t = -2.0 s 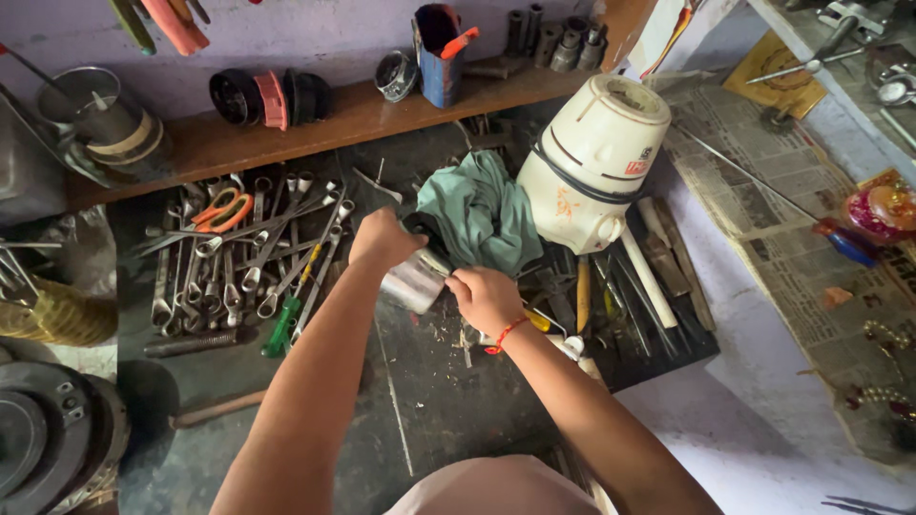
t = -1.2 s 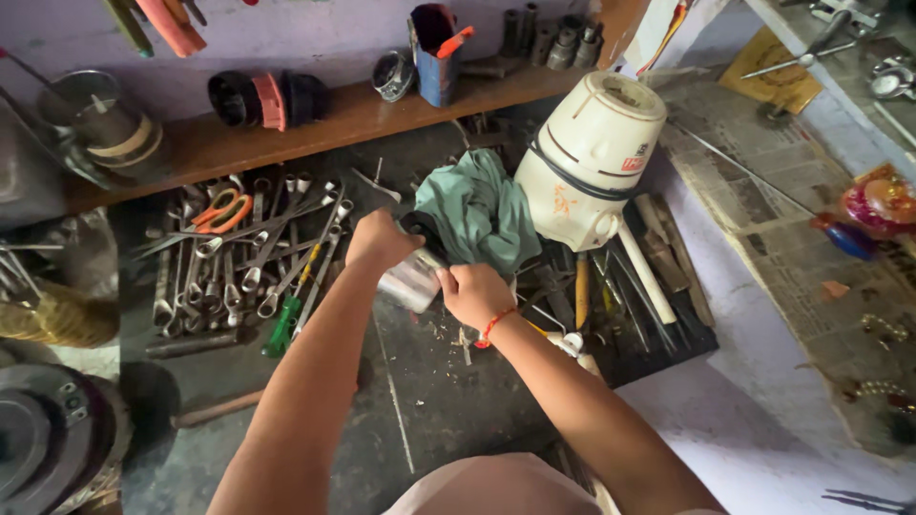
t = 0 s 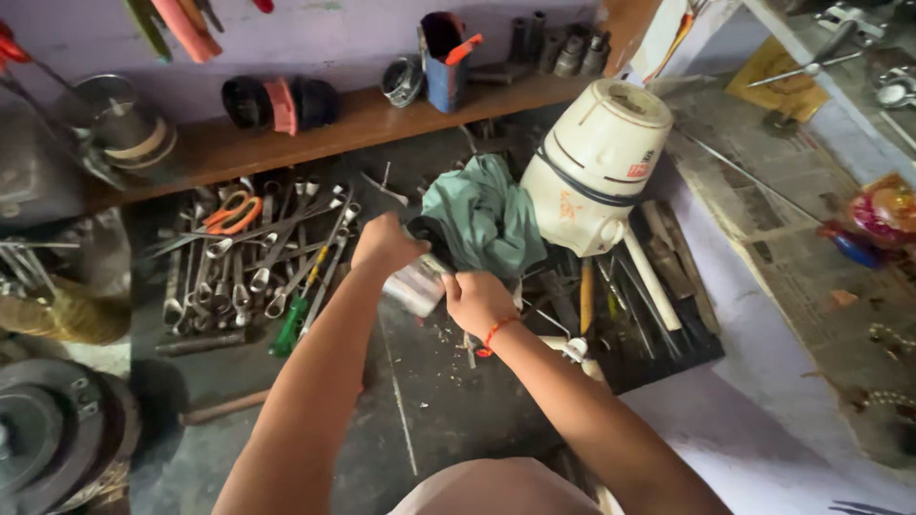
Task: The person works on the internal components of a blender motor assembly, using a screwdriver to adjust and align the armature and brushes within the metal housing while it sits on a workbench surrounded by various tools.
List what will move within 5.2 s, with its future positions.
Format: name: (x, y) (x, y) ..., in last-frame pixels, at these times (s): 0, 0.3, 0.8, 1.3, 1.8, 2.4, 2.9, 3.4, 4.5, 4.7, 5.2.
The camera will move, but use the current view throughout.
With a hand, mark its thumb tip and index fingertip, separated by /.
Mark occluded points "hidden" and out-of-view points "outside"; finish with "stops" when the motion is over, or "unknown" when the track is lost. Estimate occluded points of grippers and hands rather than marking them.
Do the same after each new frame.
right hand: (441, 277)/(456, 296) (436, 280)/(449, 297) (441, 281)/(456, 299) (439, 287)/(454, 304) (439, 279)/(454, 295) (440, 280)/(453, 299) (439, 281)/(450, 300) (468, 273)/(476, 294) (444, 269)/(444, 271) (437, 283)/(439, 281) (440, 277)/(439, 276)

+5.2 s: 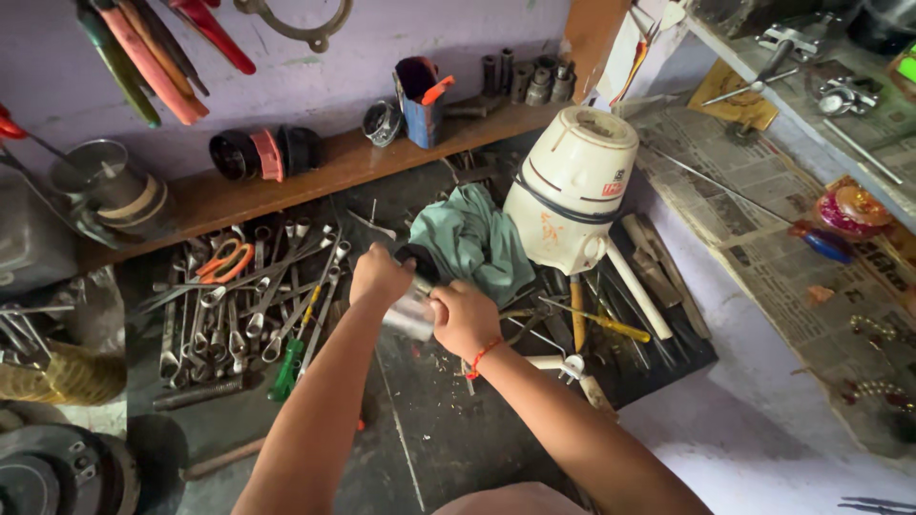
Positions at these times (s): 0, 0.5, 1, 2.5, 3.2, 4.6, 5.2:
right hand: (433, 302)/(433, 301) (433, 286)/(434, 286) (423, 310)/(429, 304) (410, 344)/(427, 289) (432, 323)/(435, 291) (427, 301)/(432, 299) (427, 292)/(429, 283)

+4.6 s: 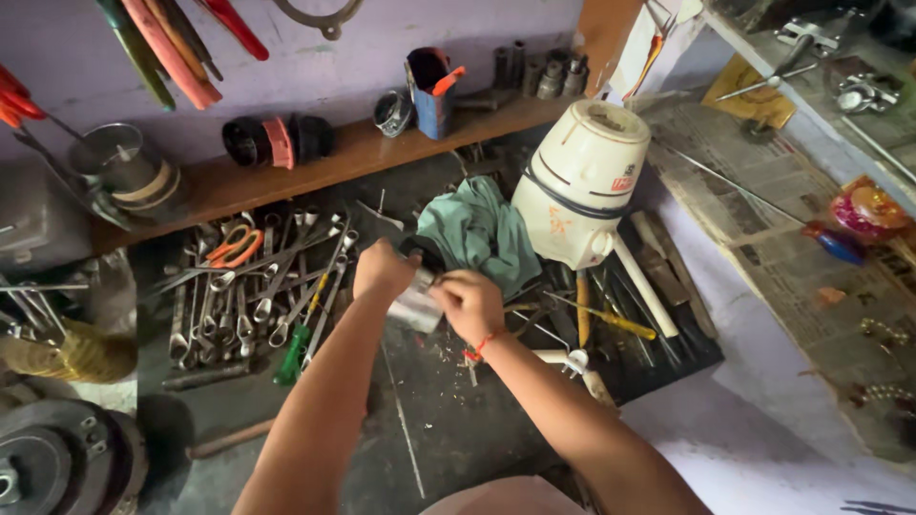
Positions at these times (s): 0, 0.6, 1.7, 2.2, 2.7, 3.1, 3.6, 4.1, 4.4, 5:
steel mixer jar: (418, 296) (418, 294) (418, 293) (417, 294) (417, 300) (415, 297) (418, 296) (404, 276) (417, 302) (422, 295)
small dark piece of sandpaper: (435, 282) (433, 275) (441, 275) (430, 313) (438, 293) (447, 298) (458, 304) (430, 304) (439, 306) (456, 309)
left hand: (418, 258)/(389, 254) (421, 258)/(393, 249) (422, 256)/(390, 248) (421, 261)/(392, 254) (420, 265)/(392, 257) (412, 234)/(392, 254) (422, 271)/(398, 255) (398, 334)/(417, 304) (403, 265)/(388, 242) (390, 284)/(385, 270)
right hand: (431, 296)/(436, 294) (431, 288)/(434, 279) (432, 274)/(442, 282) (426, 316)/(427, 314) (434, 301)/(436, 288) (423, 334)/(427, 288) (450, 321)/(457, 297) (444, 323)/(431, 307) (395, 370)/(424, 346) (451, 339)/(449, 323)

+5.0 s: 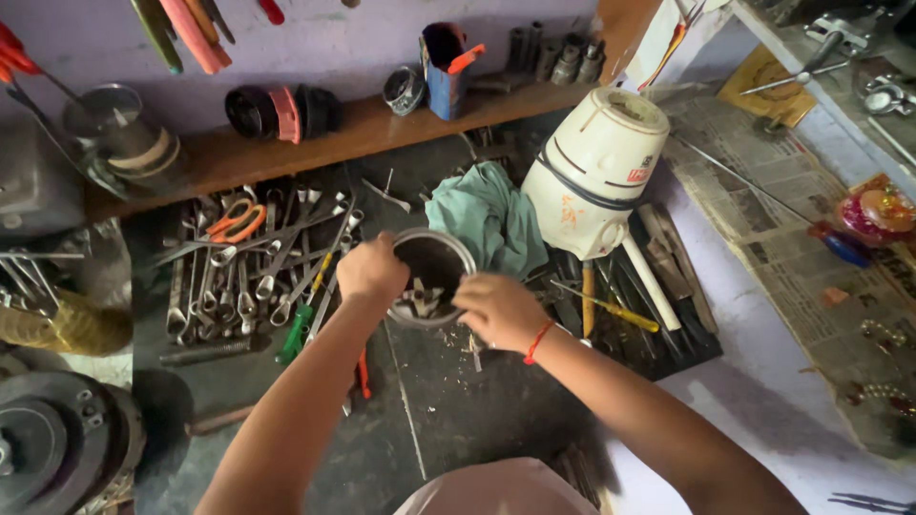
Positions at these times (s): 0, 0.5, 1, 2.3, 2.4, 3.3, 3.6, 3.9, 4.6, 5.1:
yellow-handled screwdriver: (610, 308) (610, 308) (610, 308) (610, 308) (610, 308) (610, 308) (610, 308) (610, 308) (598, 283) (524, 288)
small dark piece of sandpaper: (461, 293) (467, 275) (428, 292) (440, 238) (451, 248) (441, 243) (408, 234) (482, 267) hidden hidden
left hand: (393, 265)/(388, 251) (378, 257)/(373, 238) (378, 261)/(369, 234) (387, 265)/(378, 243) (382, 261)/(377, 240) (387, 270)/(388, 248) (390, 272)/(385, 246) (387, 266)/(384, 243) (404, 258)/(398, 227) (412, 252)/(416, 231)
right hand: (455, 323)/(453, 307) (473, 292)/(470, 280) (441, 302)/(434, 291) (434, 241)/(440, 233) (445, 259)/(451, 253) (440, 253)/(445, 250) (415, 238)/(412, 235) (477, 272)/(479, 263) (608, 305)/(603, 284) (569, 287)/(570, 273)

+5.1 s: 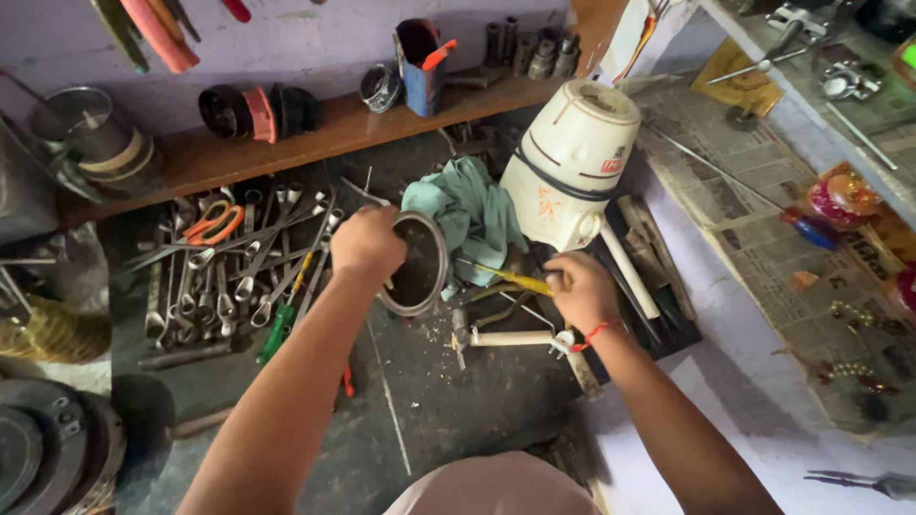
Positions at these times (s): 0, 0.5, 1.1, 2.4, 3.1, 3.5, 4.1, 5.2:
long screwdriver with blue and red handle: (783, 212) (780, 203) (695, 263) (451, 210) (453, 209) (421, 194) (380, 189) (368, 182)
left hand: (392, 239)/(396, 218) (374, 239)/(381, 209) (384, 239)/(386, 212) (399, 244)/(415, 219) (407, 244)/(421, 222) (410, 244)/(423, 226) (417, 244)/(427, 225) (402, 251)/(425, 228)
right hand: (550, 274)/(551, 260) (768, 220)/(785, 192) (728, 274)/(689, 259) (471, 208)/(459, 216) (479, 204)/(466, 214) (432, 206)/(424, 189) (415, 152)/(418, 80) (387, 121)/(409, 82)

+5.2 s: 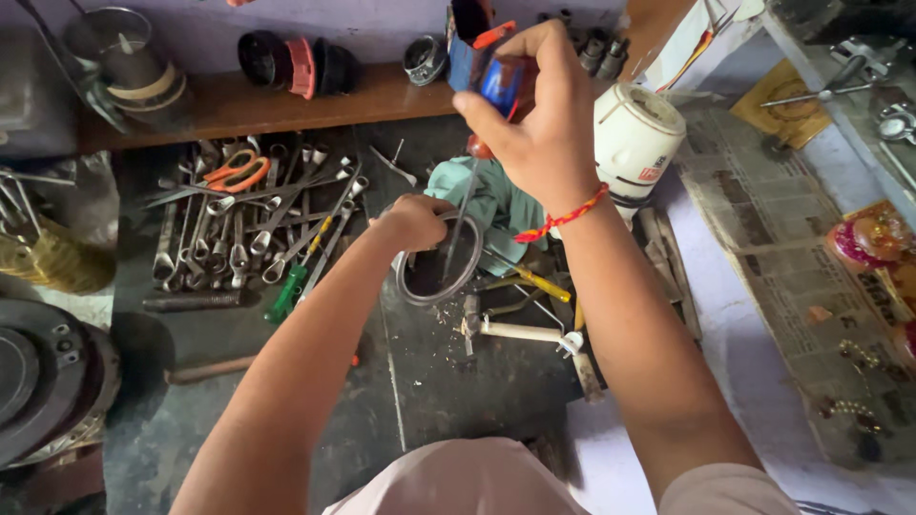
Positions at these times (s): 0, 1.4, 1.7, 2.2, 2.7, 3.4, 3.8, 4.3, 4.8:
steel mixer jar: (439, 257) (443, 257) (442, 256) (404, 227) (387, 222) (402, 220) (406, 227) (413, 237) (420, 249)
long screwdriver with blue and red handle: (478, 149) (519, 162) (522, 167) (678, 152) (826, 282) (858, 277) stops
small dark piece of sandpaper: hidden hidden hidden hidden hidden hidden (498, 282) (518, 286) hidden
left hand: (438, 231)/(462, 211) (439, 228)/(460, 207) (435, 226)/(459, 211) (383, 206)/(376, 198) (360, 221)/(336, 213) (373, 222)/(356, 193) (378, 225)/(367, 188) (379, 226)/(373, 190) (388, 238)/(384, 207)
right hand: (468, 94)/(503, 56) (521, 127)/(553, 63) (519, 132)/(556, 67) (677, 134)/(764, 98) (869, 272)/(856, 258) (527, 303)/(522, 282) (503, 284)/(492, 275) (515, 284)/(510, 282) (529, 266)/(541, 271)

